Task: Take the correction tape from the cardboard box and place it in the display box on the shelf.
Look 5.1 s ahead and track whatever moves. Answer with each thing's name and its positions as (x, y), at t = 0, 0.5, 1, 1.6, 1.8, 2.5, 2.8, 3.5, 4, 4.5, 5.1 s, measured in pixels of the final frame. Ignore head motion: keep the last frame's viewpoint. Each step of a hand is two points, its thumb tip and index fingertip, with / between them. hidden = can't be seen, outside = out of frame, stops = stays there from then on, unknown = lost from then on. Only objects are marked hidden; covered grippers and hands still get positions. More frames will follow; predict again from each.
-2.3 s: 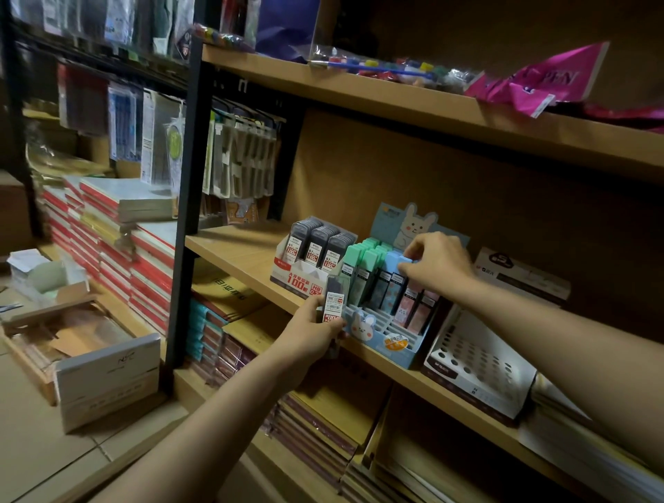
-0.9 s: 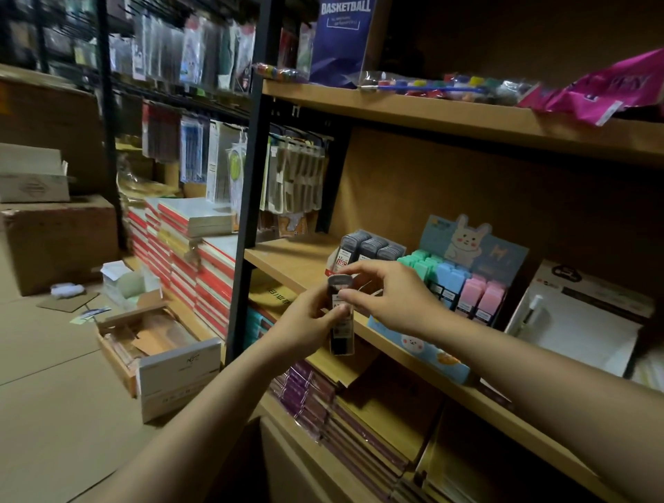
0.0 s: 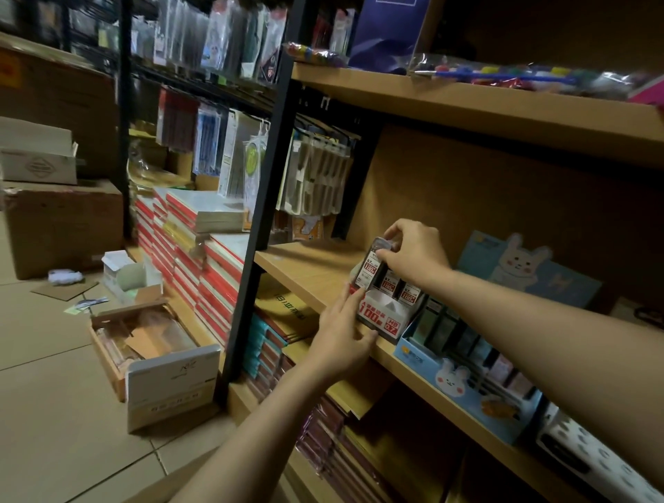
black lead refill case with white label: hidden hidden hidden outside outside outside outside outside (365, 438) (400, 416) (405, 418)
blue lead refill case: hidden hidden hidden outside outside outside outside outside (549, 378) (494, 332) (476, 330)
left hand: (378, 327)/(363, 278) (380, 342)/(371, 291) outside outside outside outside outside outside (368, 427)/(377, 400) (403, 406)/(409, 382) (410, 406)/(414, 381)
right hand: (378, 249)/(383, 241) (383, 245)/(381, 239) outside outside outside outside outside outside (534, 348)/(543, 317) (493, 305)/(497, 282) (477, 309)/(480, 285)

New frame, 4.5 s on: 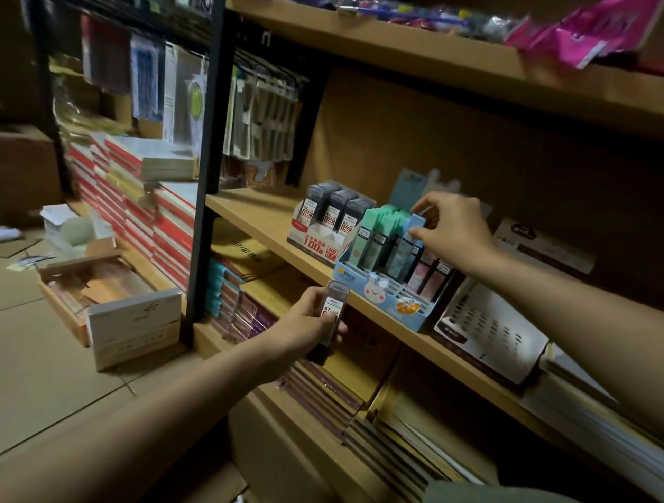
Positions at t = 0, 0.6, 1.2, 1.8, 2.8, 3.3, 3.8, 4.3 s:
black lead refill case with white label: (330, 315) (334, 316) (330, 311) (331, 232) (305, 211) hidden hidden hidden
blue lead refill case: (405, 247) (394, 248) (395, 252) (386, 256) hidden hidden hidden hidden
left hand: (334, 309)/(340, 293) (339, 308)/(344, 291) (335, 303)/(341, 293) (317, 252)/(318, 242) (320, 270)/(311, 224) (200, 418)/(200, 379) outside outside
right hand: (408, 228)/(413, 209) (397, 233)/(401, 213) (394, 236)/(408, 222) (336, 216)/(336, 204) (307, 192)/(312, 178) (263, 481)/(238, 460) outside outside

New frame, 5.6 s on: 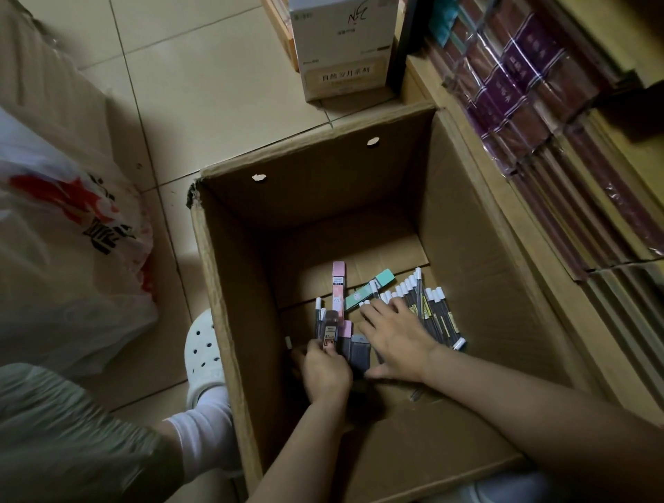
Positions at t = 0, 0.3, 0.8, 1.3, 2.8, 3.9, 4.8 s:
black lead refill case with white label: (330, 334) (333, 336) (350, 327) (379, 326) (315, 311) outside hidden
black lead refill case with white label: (360, 356) (360, 356) (393, 307) (410, 291) (309, 302) (529, 83) outside
left hand: (325, 341)/(325, 340) (330, 345)/(330, 343) (349, 333)/(353, 329) (405, 339)/(386, 316) (317, 317)/(314, 312) (641, 125)/outside unknown
right hand: (360, 370)/(363, 318) (357, 368)/(358, 317) (391, 301)/(399, 277) (396, 306)/(405, 281) (355, 294)/(385, 270) unknown

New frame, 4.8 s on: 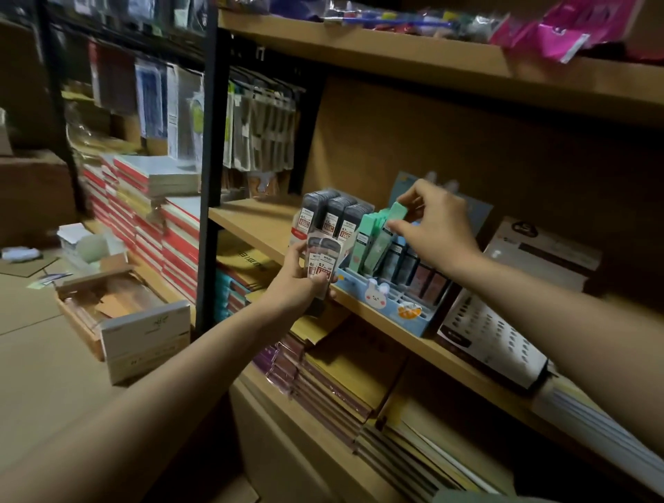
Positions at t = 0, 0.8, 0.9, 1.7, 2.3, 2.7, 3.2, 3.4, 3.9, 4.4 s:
black lead refill case with white label: (325, 265) (324, 256) (320, 254) (318, 252) (311, 190) (308, 195) (308, 189) (307, 196) (302, 219) (300, 217)
green lead refill case: (385, 238) (372, 249) (369, 251) (362, 247) (356, 243) stops
left hand: (324, 277)/(315, 240) (321, 264)/(320, 249) (320, 263)/(323, 247) (316, 261)/(326, 251) (305, 245)/(282, 218) (308, 248)/(292, 220) (297, 231)/(279, 207) (304, 245)/(288, 217) (312, 256)/(301, 224) (314, 263)/(304, 226)
right hand: (387, 221)/(398, 206) (372, 238)/(381, 220) (372, 227)/(379, 209) (317, 235)/(312, 223) (316, 167)/(320, 160) (312, 168)/(316, 160) (309, 162)/(311, 152) (310, 171)/(314, 164) (300, 199)/(307, 190) (303, 212)/(300, 188)

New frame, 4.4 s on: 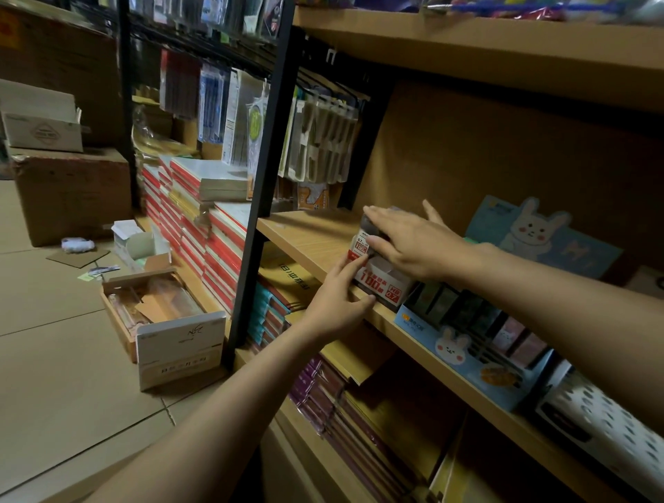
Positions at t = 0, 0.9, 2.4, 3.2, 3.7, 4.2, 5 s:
pink lead refill case: hidden hidden outside outside outside outside (366, 463)
pink lead refill case: hidden hidden outside outside outside outside (384, 472)
blue lead refill case: hidden hidden outside outside outside outside (413, 501)
left hand: (375, 297)/(365, 250) (374, 300)/(366, 252) outside outside outside outside outside/(367, 489)
right hand: (367, 235)/(364, 206) (373, 234)/(364, 198) outside outside outside outside (410, 458)/(414, 421)

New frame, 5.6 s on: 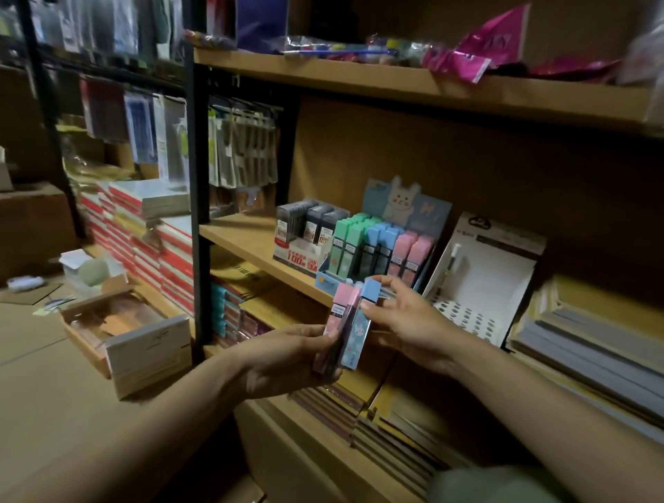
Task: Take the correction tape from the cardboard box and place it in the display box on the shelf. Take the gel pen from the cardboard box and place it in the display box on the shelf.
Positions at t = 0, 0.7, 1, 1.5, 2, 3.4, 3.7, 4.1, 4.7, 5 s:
pink lead refill case: (335, 319) (318, 276) (318, 273) (322, 270) (331, 263) (356, 282) (396, 264) (407, 267) (407, 265) (406, 271)
pink lead refill case: (348, 319) (319, 279) (319, 275) (321, 270) (335, 269) (361, 261) stops
blue lead refill case: (359, 324) (379, 243) (375, 253) (375, 258) hidden hidden (376, 257) stops
left hand: (337, 339)/(356, 339) (334, 293)/(343, 286) (335, 289)/(344, 284) (339, 285)/(348, 276) (338, 280)/(354, 277) (361, 296)/(367, 294) (362, 294)/(360, 265) (368, 330)/(376, 288) stops
right hand: (358, 304)/(358, 285) (382, 221)/(388, 217) (379, 231)/(385, 227) (378, 239)/(386, 229) (353, 249)/(355, 236) (364, 251)/(364, 236) (405, 245)/(409, 235) (419, 247)/(423, 242) (414, 245)/(416, 238) (411, 254)/(414, 246)

